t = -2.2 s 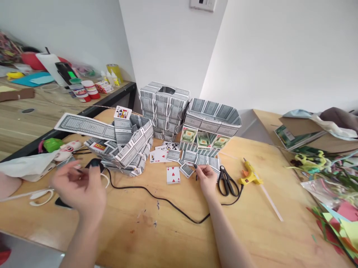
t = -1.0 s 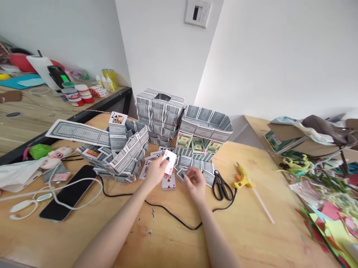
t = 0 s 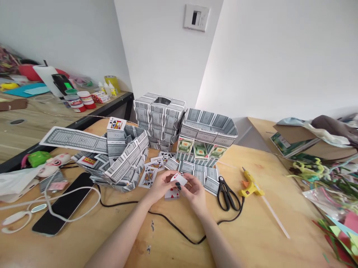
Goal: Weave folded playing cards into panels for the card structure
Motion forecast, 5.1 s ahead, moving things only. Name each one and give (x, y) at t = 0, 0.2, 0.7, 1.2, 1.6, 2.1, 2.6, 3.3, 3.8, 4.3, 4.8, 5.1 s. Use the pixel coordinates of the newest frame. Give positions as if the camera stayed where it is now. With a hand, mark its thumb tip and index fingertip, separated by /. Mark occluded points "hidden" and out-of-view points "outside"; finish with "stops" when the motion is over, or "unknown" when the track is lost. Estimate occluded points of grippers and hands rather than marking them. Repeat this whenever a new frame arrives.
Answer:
left hand: (179, 183)/(179, 175) (179, 180)/(180, 173) (179, 179)/(180, 173) (178, 179)/(179, 174) (177, 177)/(177, 173) (178, 177)/(177, 177) (179, 180)/(180, 178) (180, 182)/(179, 183) stops
right hand: (181, 187)/(184, 176) (183, 185)/(185, 174) (187, 181)/(186, 179) (186, 180)/(184, 182) (185, 181)/(183, 185) (182, 184)/(180, 186) (182, 183)/(180, 184) (183, 182)/(182, 186) (183, 183)/(182, 188) (183, 183)/(183, 188) (182, 184)/(182, 190) (181, 185)/(181, 191)

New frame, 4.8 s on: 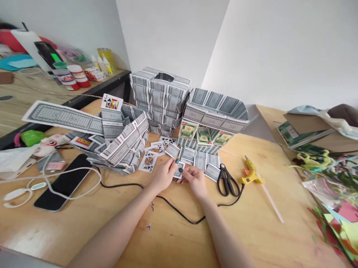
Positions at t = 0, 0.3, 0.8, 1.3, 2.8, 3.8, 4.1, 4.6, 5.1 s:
left hand: (177, 163)/(177, 168) (176, 164)/(177, 168) (177, 165)/(176, 170) (177, 165)/(176, 170) (175, 164)/(173, 171) (176, 164)/(171, 173) (175, 163)/(175, 170) (175, 164)/(173, 172) (176, 165)/(173, 172)

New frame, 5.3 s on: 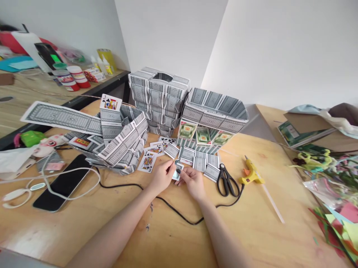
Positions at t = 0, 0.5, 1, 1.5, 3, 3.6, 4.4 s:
left hand: (175, 165)/(172, 173) (176, 165)/(177, 170) (176, 166)/(172, 174) (176, 166)/(172, 174) (179, 169)/(176, 177) stops
right hand: (179, 171)/(179, 176) (181, 171)/(180, 178) (180, 172)/(179, 179) (180, 172)/(179, 179) (186, 168)/(184, 175) (183, 170)/(182, 178) (183, 170)/(183, 178)

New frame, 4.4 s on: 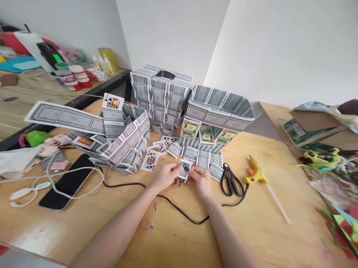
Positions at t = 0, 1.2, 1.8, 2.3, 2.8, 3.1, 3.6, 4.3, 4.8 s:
left hand: (184, 166)/(179, 178) (182, 165)/(179, 174) (184, 166)/(180, 179) (182, 170)/(183, 161) (184, 175)/(191, 160) (186, 176)/(189, 159) (183, 173)/(188, 158) (176, 163)/(180, 160) (180, 165)/(179, 170)
right hand: (187, 169)/(187, 177) (186, 169)/(186, 176) (188, 167)/(187, 175) (191, 165)/(192, 173) (188, 167)/(188, 174) (189, 168)/(185, 167) (188, 167)/(185, 164) (191, 166)/(188, 165) (195, 165)/(192, 165)

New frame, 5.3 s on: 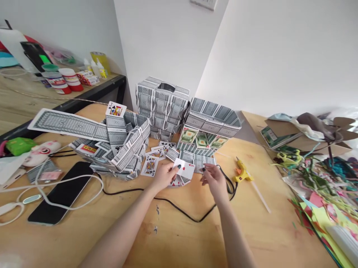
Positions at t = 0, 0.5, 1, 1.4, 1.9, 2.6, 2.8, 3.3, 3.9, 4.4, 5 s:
red ace playing card: (184, 168) (182, 165) (177, 158) (175, 160) stops
black scissors: (225, 179) (221, 177) (230, 186) (213, 202) (186, 195) (183, 190) stops
left hand: (179, 168)/(175, 175) (178, 169)/(179, 158) (175, 165)/(174, 155) (173, 163)/(171, 155) unknown
right hand: (205, 171)/(206, 167) (220, 181)/(225, 179) (227, 185)/(232, 182) (210, 209)/(210, 188) (189, 201)/(183, 191) (184, 194)/(179, 188) (186, 193)/(180, 189) (185, 193)/(180, 189) (184, 194)/(178, 190) stops

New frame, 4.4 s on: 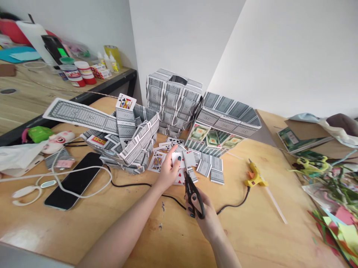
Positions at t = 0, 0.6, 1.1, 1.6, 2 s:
black scissors: (191, 191) (191, 191) (190, 192) (209, 185) (213, 182)
right hand: (192, 195)/(186, 191) (190, 195)/(185, 189) (188, 194)/(184, 188) (209, 191)/(212, 180) (217, 184)/(215, 181)

